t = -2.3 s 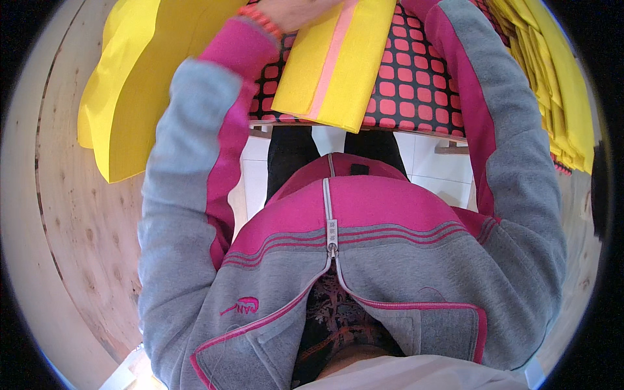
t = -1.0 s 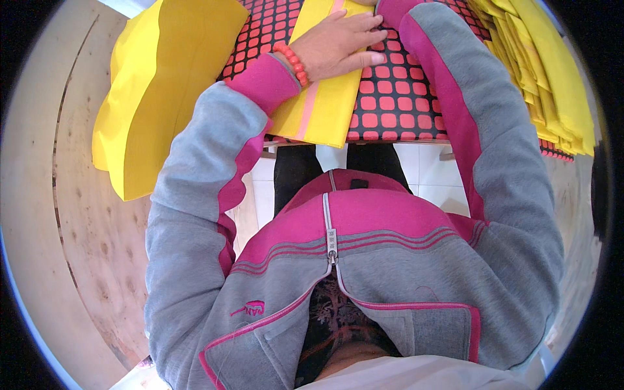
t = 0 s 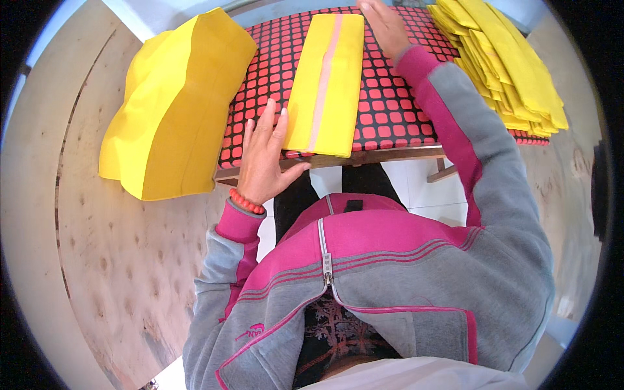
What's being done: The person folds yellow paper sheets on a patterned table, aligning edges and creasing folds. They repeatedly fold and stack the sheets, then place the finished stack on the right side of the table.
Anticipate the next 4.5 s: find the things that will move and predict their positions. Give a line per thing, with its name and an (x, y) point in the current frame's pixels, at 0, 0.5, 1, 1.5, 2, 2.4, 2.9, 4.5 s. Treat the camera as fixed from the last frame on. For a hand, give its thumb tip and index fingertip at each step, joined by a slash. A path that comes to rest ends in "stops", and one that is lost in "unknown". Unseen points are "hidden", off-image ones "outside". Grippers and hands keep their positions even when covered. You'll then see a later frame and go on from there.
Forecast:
folded yellow paper bundle with pink stripe: (327, 80) (327, 80) (333, 74) (345, 94) (340, 109) (335, 116) (311, 146) outside
left hand: (303, 164)/(284, 109) (312, 152)/(315, 120) (306, 148)/(311, 126) (327, 170)/(326, 156) (276, 169)/(298, 177) (299, 159)/(321, 160) (263, 196)/(273, 184) (311, 8)/outside
right hand: (366, 6)/outside (351, 198)/(344, 193) (335, 182)/(328, 178) (375, 151)/(349, 157) (366, 144)/(346, 149) (352, 164)/(337, 165) (364, 103)/(339, 121) (529, 9)/(519, 8)

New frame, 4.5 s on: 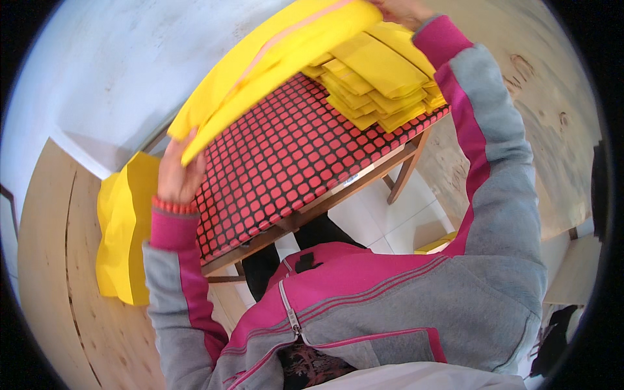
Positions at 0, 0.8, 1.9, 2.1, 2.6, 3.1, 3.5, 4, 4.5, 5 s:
folded yellow paper bundle with pink stripe: (268, 57) (355, 26) (203, 121) stops
bunch of unfolded yellow paper sheets: (114, 229) (114, 229) (114, 229) (114, 229) (114, 229) (114, 229) (114, 229) (114, 229) (121, 249) (120, 256)
left hand: (188, 133)/(194, 118) (300, 44)/(303, 43) (205, 207)/(212, 206) (218, 259)/(220, 256) (217, 290)/(217, 287) (176, 309)/(174, 307) (117, 303)/(114, 298) (117, 266)/(122, 260) (120, 271)/(122, 261) (131, 288)/(129, 279)
right hand: outside/(356, 4) (427, 147)/(419, 143) (313, 234)/(316, 235) (278, 259)/(280, 253) (250, 221)/(247, 216) (259, 224)/(257, 214) (254, 225)/(247, 211) (189, 293)/(186, 292) (142, 272)/(132, 274) (133, 269)/(130, 268)

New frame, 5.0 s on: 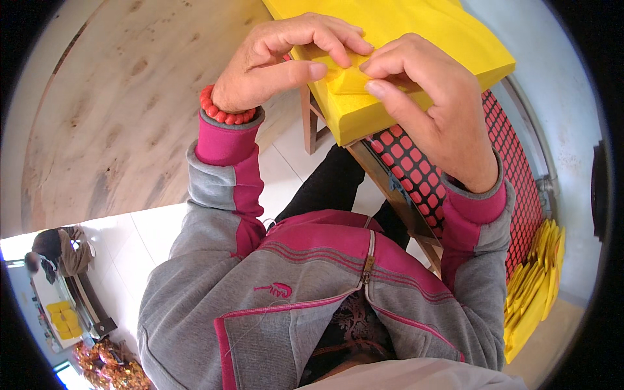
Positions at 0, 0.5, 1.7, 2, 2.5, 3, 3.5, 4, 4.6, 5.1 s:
bunch of unfolded yellow paper sheets: (375, 34) (371, 44) (362, 43) stops
left hand: (318, 68)/(344, 66) (326, 55)/(333, 52) (315, 47)/(316, 38) (324, 65)/(331, 56) (315, 49)/(313, 41) (322, 64)/(330, 61) (318, 51)/(318, 44) (326, 74)/(332, 64) (312, 49)/(317, 43) (325, 68)/(330, 61)
right hand: (382, 85)/(382, 75) (381, 93)/(395, 79) (375, 91)/(379, 78) (375, 89)/(384, 76) (376, 88)/(386, 75) (375, 89)/(382, 75) (374, 89)/(376, 75) (372, 88)/(380, 74) (376, 91)/(378, 77) (375, 86)/(383, 73)

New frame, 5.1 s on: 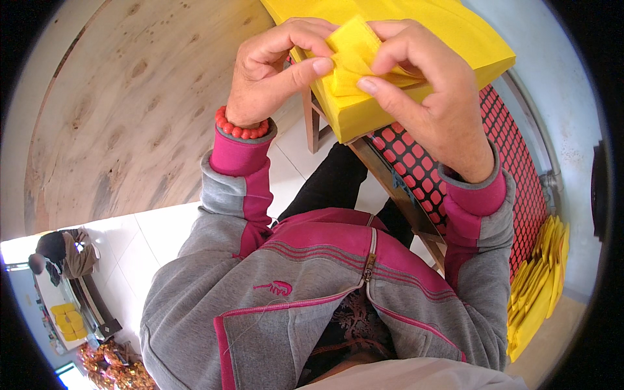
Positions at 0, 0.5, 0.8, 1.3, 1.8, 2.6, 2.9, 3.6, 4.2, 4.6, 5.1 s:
bunch of unfolded yellow paper sheets: (355, 41) (355, 41) (354, 41) (353, 43) (354, 41) (353, 41) (355, 43) (357, 42) (332, 76) (341, 71) (354, 64)
left hand: (323, 65)/(327, 57) (317, 54)/(320, 48) (320, 70)/(327, 63) (321, 52)/(319, 45) (312, 67)/(332, 63) (321, 67)/(328, 61) (324, 56)/(321, 48) (311, 66)/(336, 60) (300, 57)/(319, 52) (284, 37)/(304, 26) (306, 51)/(326, 47)
right hand: (373, 81)/(381, 67) (374, 84)/(379, 75) (372, 86)/(380, 73) (372, 82)/(377, 69) (373, 82)/(376, 71) (370, 80)/(378, 65) (367, 80)/(382, 68) (374, 84)/(378, 73) (401, 106)/(410, 88) (383, 237)/(381, 230) (404, 177)/(410, 164)

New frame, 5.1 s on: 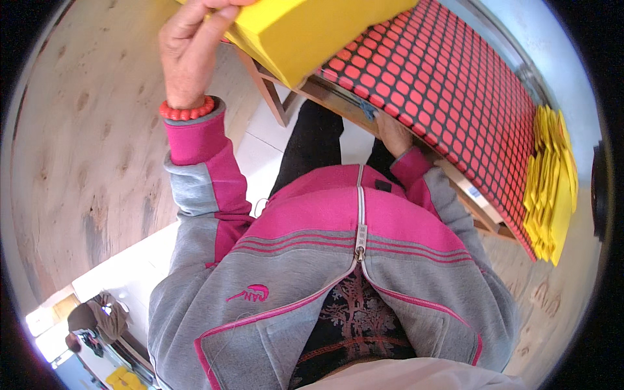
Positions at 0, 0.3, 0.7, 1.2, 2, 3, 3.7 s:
bunch of unfolded yellow paper sheets: (268, 8) outside outside outside stops
left hand: (218, 15)/(236, 4) (225, 18)/(244, 6) (229, 15)/(253, 5) (219, 18)/(249, 5) (228, 9)/outside (221, 14)/(219, 5) (224, 15)/(222, 7)
right hand: (376, 111)/(378, 97) (379, 124)/(385, 108) (389, 153)/(395, 143) (292, 8)/outside (292, 6)/outside (271, 3)/outside (285, 11)/outside

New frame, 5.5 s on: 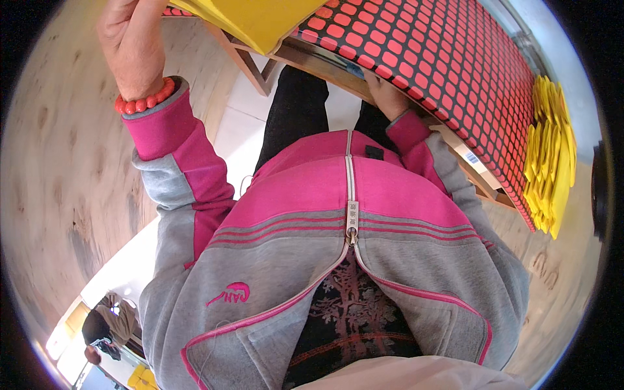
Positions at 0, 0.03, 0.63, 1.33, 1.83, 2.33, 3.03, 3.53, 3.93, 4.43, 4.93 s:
left hand: outside outside outside outside (168, 1)/outside outside outside outside outside outside outside
right hand: (364, 68)/(372, 57) (364, 67)/(373, 56) (358, 82)/(367, 70) outside outside outside outside outside outside outside outside

